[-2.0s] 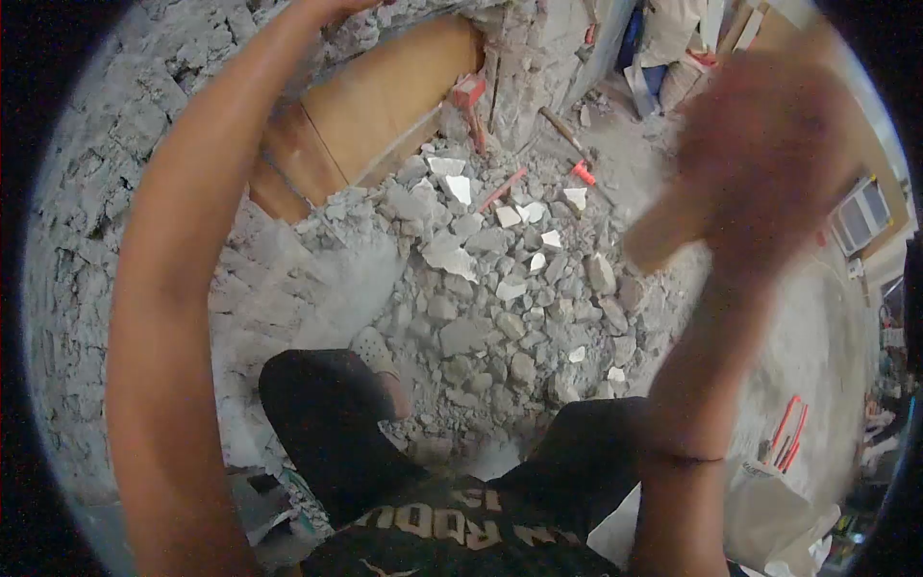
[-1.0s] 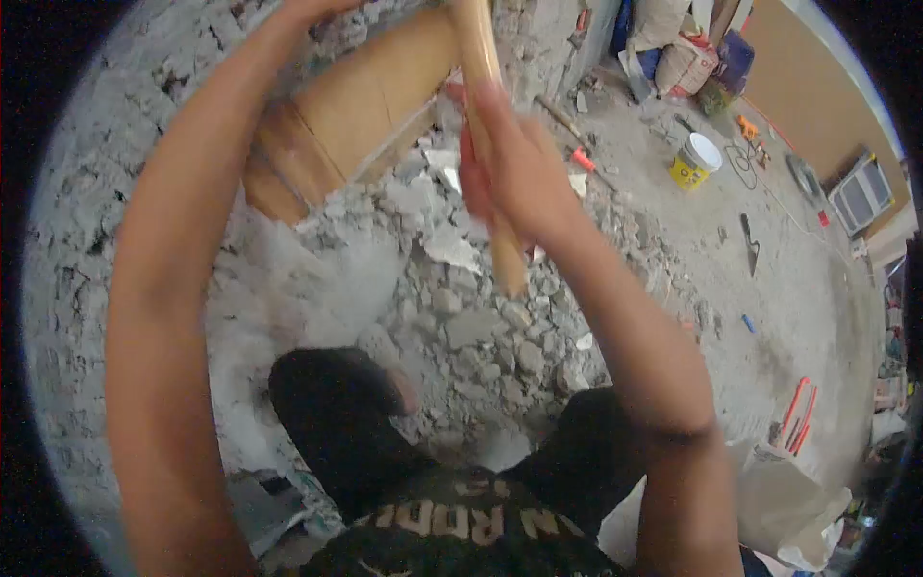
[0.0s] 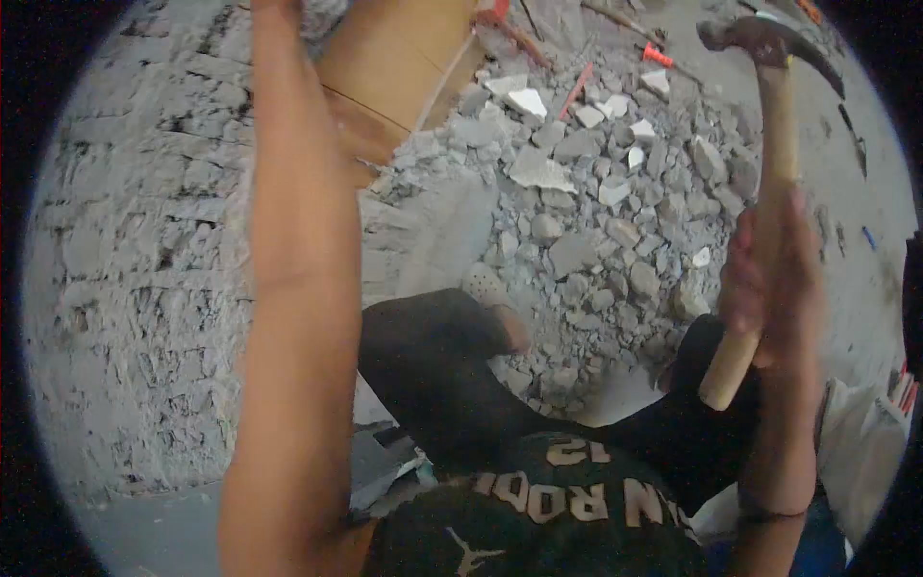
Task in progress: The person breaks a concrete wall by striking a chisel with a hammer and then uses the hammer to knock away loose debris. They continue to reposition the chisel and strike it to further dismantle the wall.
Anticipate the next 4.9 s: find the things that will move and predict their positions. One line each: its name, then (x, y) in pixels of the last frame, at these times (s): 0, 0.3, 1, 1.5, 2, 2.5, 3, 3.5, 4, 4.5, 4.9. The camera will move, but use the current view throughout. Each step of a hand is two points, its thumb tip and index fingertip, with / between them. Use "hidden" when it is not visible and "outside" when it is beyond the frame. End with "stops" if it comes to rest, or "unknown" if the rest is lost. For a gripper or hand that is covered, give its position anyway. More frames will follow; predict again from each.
claw hammer with wooden handle: (779, 159) (822, 152) (811, 120) (717, 112) (713, 94) (657, 94) (665, 107) hidden hidden outside hidden
steel chisel with pink-orange hand guard: outside outside outside (174, 14) (186, 27) (261, 19) (337, 88) (232, 30) (217, 21) (208, 17) hidden
right hand: (796, 188)/(753, 232) (829, 192)/(782, 228) (783, 187)/(782, 200) (704, 192)/(711, 199) (691, 174)/(697, 176) (640, 176)/(649, 187) (644, 178)/(655, 187) (668, 194)/(667, 184) (338, 35)/(374, 21) (322, 72)/(347, 69) unknown

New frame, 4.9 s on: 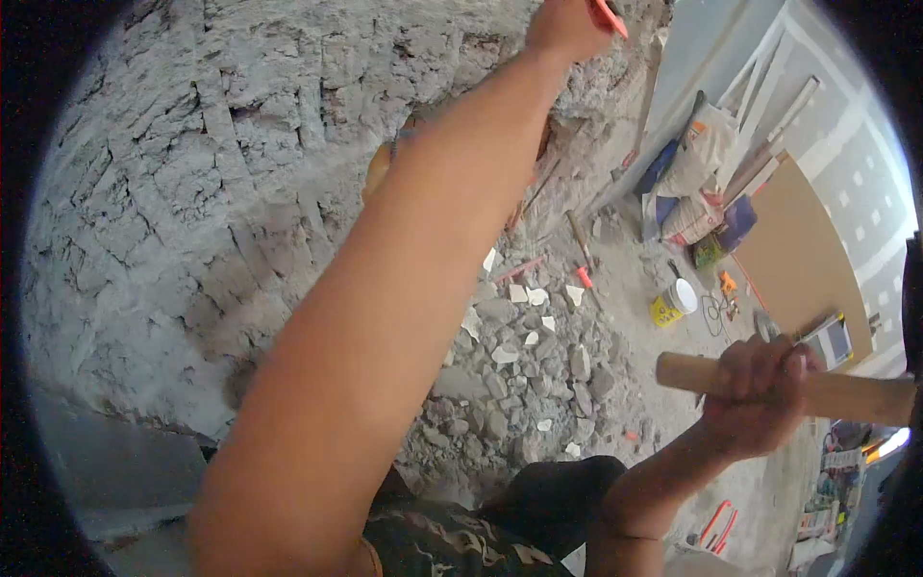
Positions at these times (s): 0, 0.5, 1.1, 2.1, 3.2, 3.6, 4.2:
claw hammer with wooden handle: (851, 398) (721, 391) (636, 226) (633, 214) (682, 327) (678, 345) (680, 337)
steel chisel with pink-orange hand guard: (577, 25) (549, 136) (575, 95) (569, 97) (569, 88) (548, 50) (474, 363)
left hand: (618, 17)/(602, 7) (588, 161)/(599, 138) (617, 119)/(619, 84) (619, 115)/(622, 82) (596, 106)/(595, 82) (611, 41)/(604, 46) (479, 381)/(492, 375)
right hand: (799, 359)/(794, 348) (667, 385)/(668, 383) (594, 262)/(590, 262) (637, 279)/(630, 275) (644, 340)/(642, 343) (648, 363)/(641, 369) (653, 342)/(648, 357)

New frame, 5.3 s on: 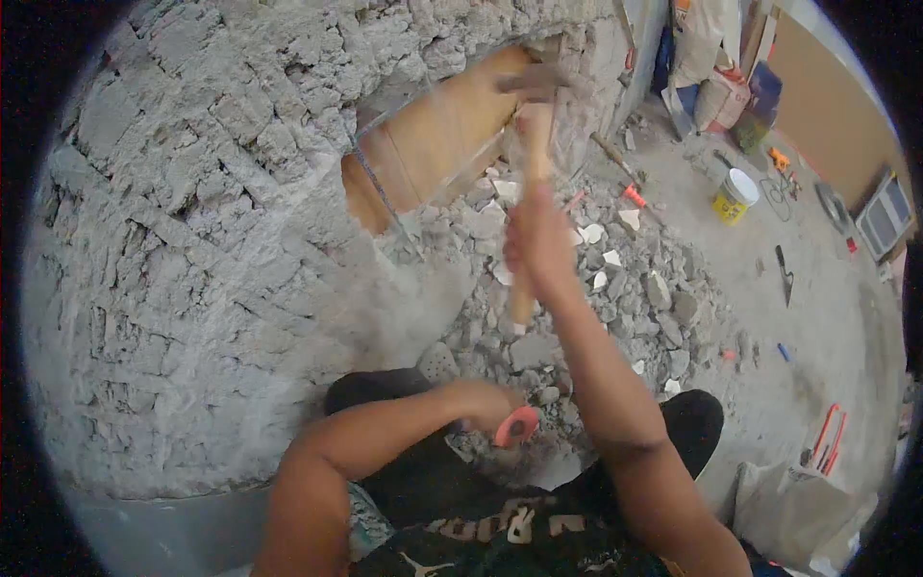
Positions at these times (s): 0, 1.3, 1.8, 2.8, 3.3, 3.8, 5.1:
claw hammer with wooden handle: (537, 176) (793, 178) (737, 152) (473, 140) (699, 109) (488, 148) (683, 154)
steel chisel with pink-orange hand guard: (496, 415) (476, 405) (485, 401) (501, 413) (501, 416) (544, 417) (516, 421)
left hand: (499, 437)/(505, 432) (487, 432)/(490, 423) (493, 431)/(497, 421) (516, 443)/(523, 436) (509, 443)/(522, 436) (533, 432)/(553, 428) (518, 446)/(531, 437)
right hand: (536, 185)/(516, 211) (802, 188)/(758, 138) (761, 172)/(693, 145) (482, 143)/(466, 149) (709, 127)/(637, 97) (493, 151)/(476, 187) (699, 164)/(645, 151)

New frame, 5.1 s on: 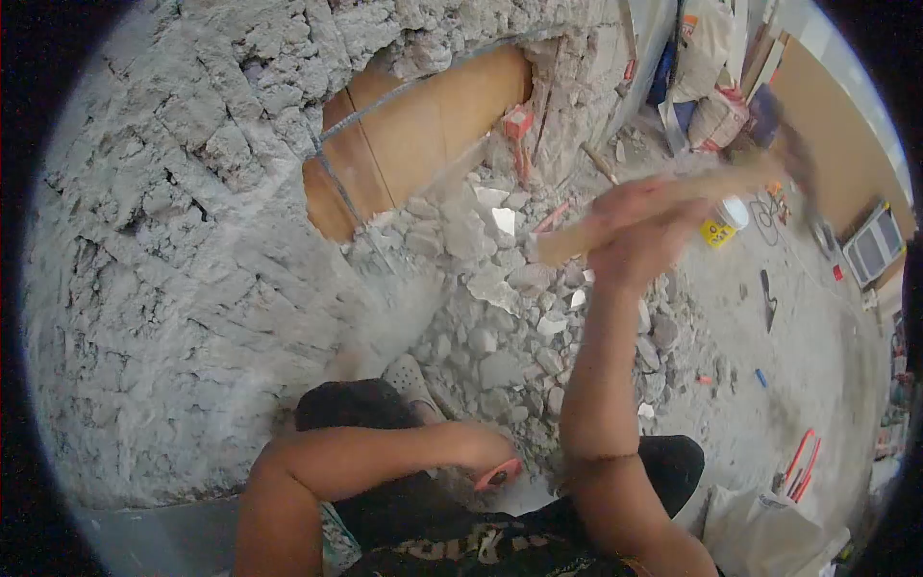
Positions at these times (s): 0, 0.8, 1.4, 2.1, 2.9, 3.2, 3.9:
claw hammer with wooden handle: (692, 192) (634, 170) (541, 145) (504, 151) (501, 139) (455, 142) (561, 167)
steel chisel with pink-orange hand guard: (479, 456) (484, 462) (487, 463) (496, 454) (500, 454) (502, 458) (488, 449)
left hand: (480, 482)/(495, 472) (486, 483)/(500, 475) (483, 477)/(498, 470) (503, 474)/(505, 472) (516, 473)/(506, 475) (510, 479)/(520, 472) (494, 481)/(505, 469)
right hand: (709, 206)/(648, 184) (639, 185)/(607, 144) (561, 148)/(506, 132) (504, 141)/(460, 168) (509, 140)/(472, 169) (462, 138)/(428, 169) (555, 170)/(518, 155)

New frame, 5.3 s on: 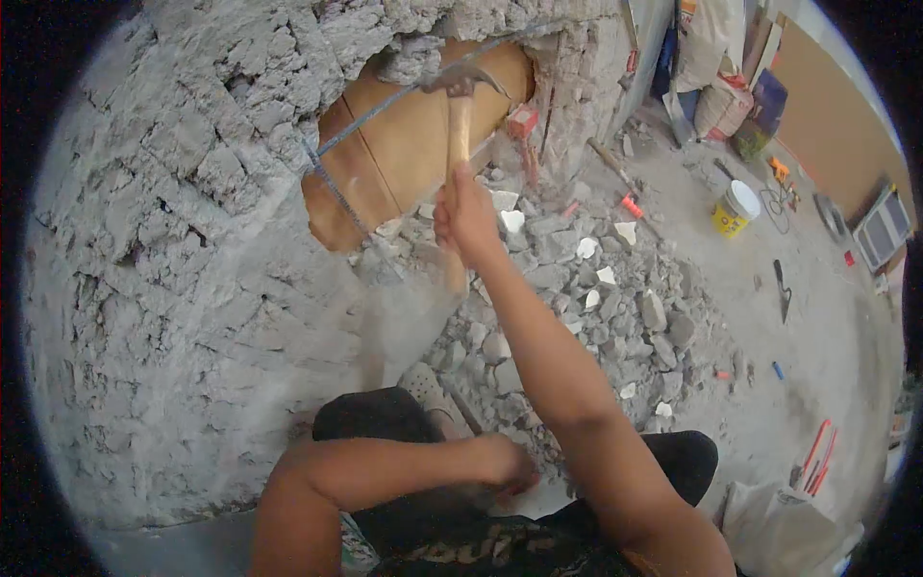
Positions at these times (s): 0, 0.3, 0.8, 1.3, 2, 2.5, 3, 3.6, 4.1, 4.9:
claw hammer with wooden handle: (459, 159) (552, 173) (519, 211) (576, 353) (744, 282) (485, 86) (496, 70) (503, 68) (748, 96) (665, 133)
steel chisel with pink-orange hand guard: (493, 450) (495, 457) (500, 461) (512, 459) (505, 437) (499, 443) (508, 444) (509, 445) (494, 460) (501, 463)
left hand: (507, 493)/(520, 486) (498, 499)/(520, 486) (505, 492)/(517, 482) (517, 486)/(525, 475) (515, 462)/(519, 450) (499, 472)/(508, 465) (514, 474)/(520, 464) (516, 474)/(520, 463) (507, 487)/(517, 474) (513, 492)/(517, 482)
right hand: (463, 161)/(445, 192) (559, 180)/(510, 172) (520, 221)/(491, 244) (561, 350)/(560, 355) (711, 272)/(703, 280) (463, 99)/(470, 98) (489, 88)/(497, 92) (491, 96)/(504, 95) (690, 51)/(668, 58) (611, 124)/(609, 136)

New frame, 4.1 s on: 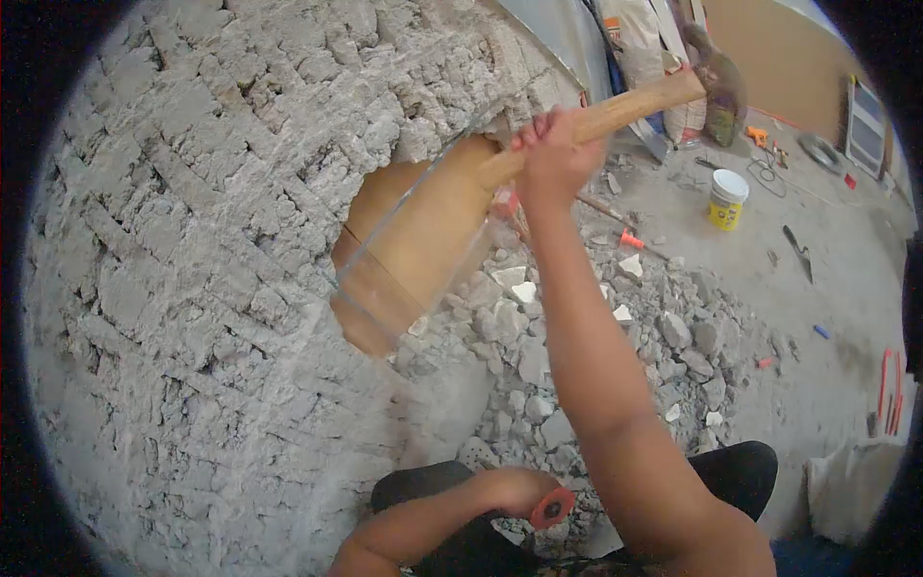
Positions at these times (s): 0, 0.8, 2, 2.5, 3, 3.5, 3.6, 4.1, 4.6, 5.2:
claw hammer with wooden handle: (613, 115) (573, 182) (582, 377) (554, 426) (555, 431) (558, 429) (555, 430) (574, 427) (586, 204) (459, 229)
steel chisel with pink-orange hand guard: (528, 496) (532, 496) (495, 481) (458, 475) (445, 472) (448, 478) (442, 482) (435, 449) (444, 405) (467, 414)
left hand: (543, 517)/(552, 505) (547, 519)/(551, 511) (502, 512)/(508, 505) (470, 499)/(473, 488) (456, 495)/(451, 482) (460, 504)/(453, 485) (456, 508)/(448, 489) (465, 468)/(456, 441) (471, 404)/(472, 387) (499, 431)/(500, 412)
right hand: (551, 110)/(537, 126) (527, 197)/(531, 206) (583, 398)/(587, 400) (559, 430)/(566, 430) (565, 437)/(574, 436) (566, 441)/(577, 438) (561, 441)/(572, 439) (565, 441)/(577, 444) (495, 228)/(499, 249) (438, 269)/(446, 279)

